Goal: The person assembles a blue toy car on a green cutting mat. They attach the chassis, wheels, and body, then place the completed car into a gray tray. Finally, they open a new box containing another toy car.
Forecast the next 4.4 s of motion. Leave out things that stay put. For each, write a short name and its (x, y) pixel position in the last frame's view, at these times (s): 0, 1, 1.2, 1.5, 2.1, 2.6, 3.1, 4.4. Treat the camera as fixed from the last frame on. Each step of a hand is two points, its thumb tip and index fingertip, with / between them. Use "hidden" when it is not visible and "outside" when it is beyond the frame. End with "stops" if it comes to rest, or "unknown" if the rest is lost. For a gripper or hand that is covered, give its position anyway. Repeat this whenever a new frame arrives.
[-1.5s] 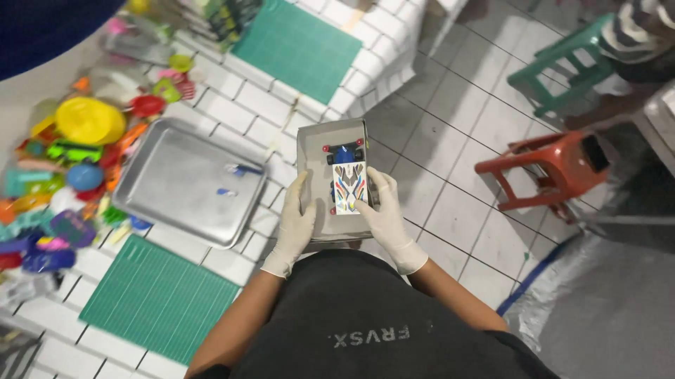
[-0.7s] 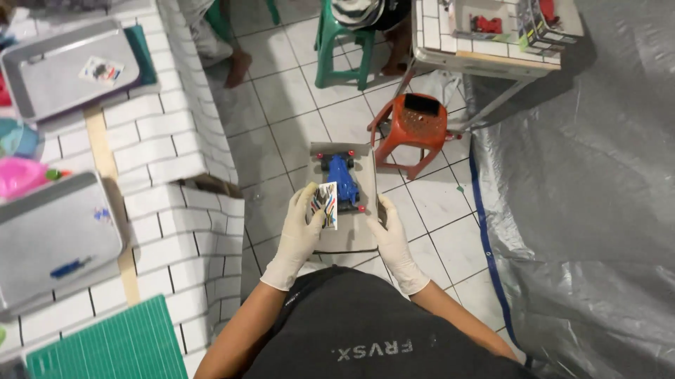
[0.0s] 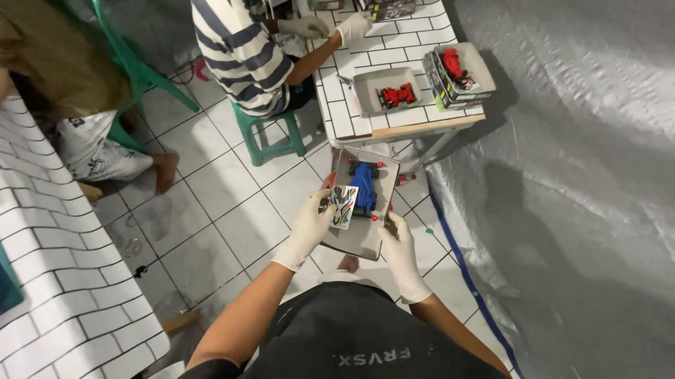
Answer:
open cardboard box with blue toy car: (359, 202) (389, 110) (393, 109) (399, 115) (396, 99) (387, 92) (387, 92) hidden
striped sticker sheet for blue car: (342, 206) (373, 56) (375, 55) (378, 60) (376, 49) (374, 58) hidden hidden
left hand: (333, 205)/(328, 191) (374, 75)/(374, 61) (374, 69)/(376, 63) (375, 76)/(378, 69) (376, 77)/(375, 53) (333, 155)/(318, 144) (305, 266)/(290, 264) outside
right hand: (380, 227)/(391, 213) (381, 114)/(390, 111) (380, 105)/(393, 105) (384, 113)/(398, 115) (398, 114)/(394, 126) (373, 178)/(375, 184) (407, 229)/(411, 229) outside

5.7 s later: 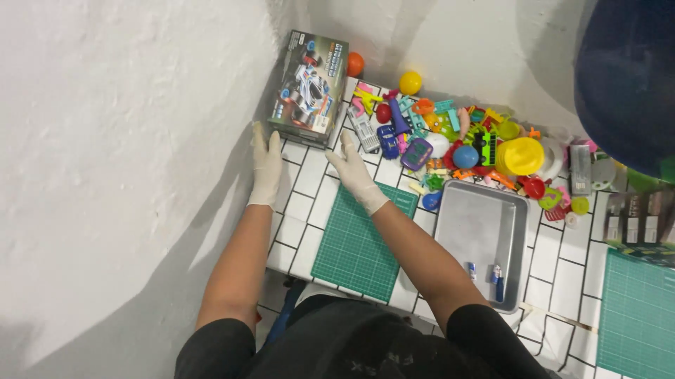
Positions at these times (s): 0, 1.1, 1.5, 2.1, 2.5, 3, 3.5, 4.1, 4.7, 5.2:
printed toy car box lid: (309, 82) (302, 210) (305, 213) (301, 216) (302, 217) (303, 216) (304, 213) (288, 201) (262, 197) (280, 210)
plain cardboard box base: hidden hidden hidden hidden hidden hidden hidden (314, 213) (371, 210) (508, 219)
red toy car body parts: hidden hidden hidden hidden hidden hidden hidden (298, 242) (353, 241) (481, 237)
black toy car chassis: hidden hidden hidden hidden hidden hidden hidden hidden (359, 197) (510, 208)
white-backed sticker sheet: hidden hidden hidden hidden hidden hidden hidden hidden (373, 201) (520, 214)
left hand: (275, 132)/(258, 123) (274, 242)/(268, 222) (279, 248)/(270, 227) (285, 256)/(265, 228) (295, 261)/(286, 237) (295, 258)/(280, 227) (294, 259)/(280, 227) (283, 247)/(261, 218) (253, 236)/(238, 225) (268, 243)/(290, 254)
right hand: (326, 152)/(345, 131) (310, 261)/(321, 235) (314, 265)/(323, 237) (309, 263)/(327, 232) (322, 249)/(335, 228) (320, 249)/(329, 226) (322, 241)/(330, 223) (323, 237)/(332, 231) (398, 245)/(406, 227) (509, 253)/(531, 246)

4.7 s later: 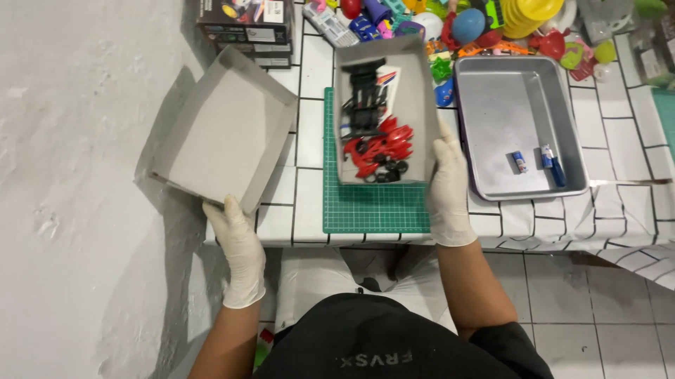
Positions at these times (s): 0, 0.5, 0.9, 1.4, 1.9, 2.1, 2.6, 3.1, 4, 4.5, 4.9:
printed toy car box lid: (224, 130) (259, 148) (264, 151) (271, 148) (274, 144) (274, 144) (274, 144) (274, 144) (269, 143) (271, 136) (271, 132)
plain cardboard box base: (385, 111) (562, 67) (562, 70) (554, 67) (543, 71) (544, 71) (607, 78) (432, 88) (270, 137) (272, 132) (271, 128)
red toy car body parts: (380, 147) (541, 94) (538, 91) (497, 96) (483, 108) stops
black toy car chassis: (364, 98) (565, 44) (555, 50) (515, 53) (498, 71) stops
white-backed sticker sheet: (384, 95) (582, 44) (572, 53) (543, 85) (509, 108) stops
left hand: (227, 187)/(202, 191) (256, 203)/(292, 213) (268, 206)/(292, 221) (262, 211)/(266, 201) (289, 217)/(284, 200) (289, 213)/(292, 210) (286, 205)/(294, 207) (307, 208)/(273, 158) (246, 190)/(227, 162) (250, 188)/(230, 159) (250, 186)/(238, 158)
right hand: (440, 141)/(440, 117) (579, 108)/(603, 90) (565, 109)/(597, 91) (553, 108)/(590, 88) (540, 109)/(562, 83) (546, 109)/(569, 84) (594, 112)/(639, 89) (445, 148)/(469, 125) (298, 198)/(309, 153) (306, 190)/(310, 153) (311, 182)/(314, 149)

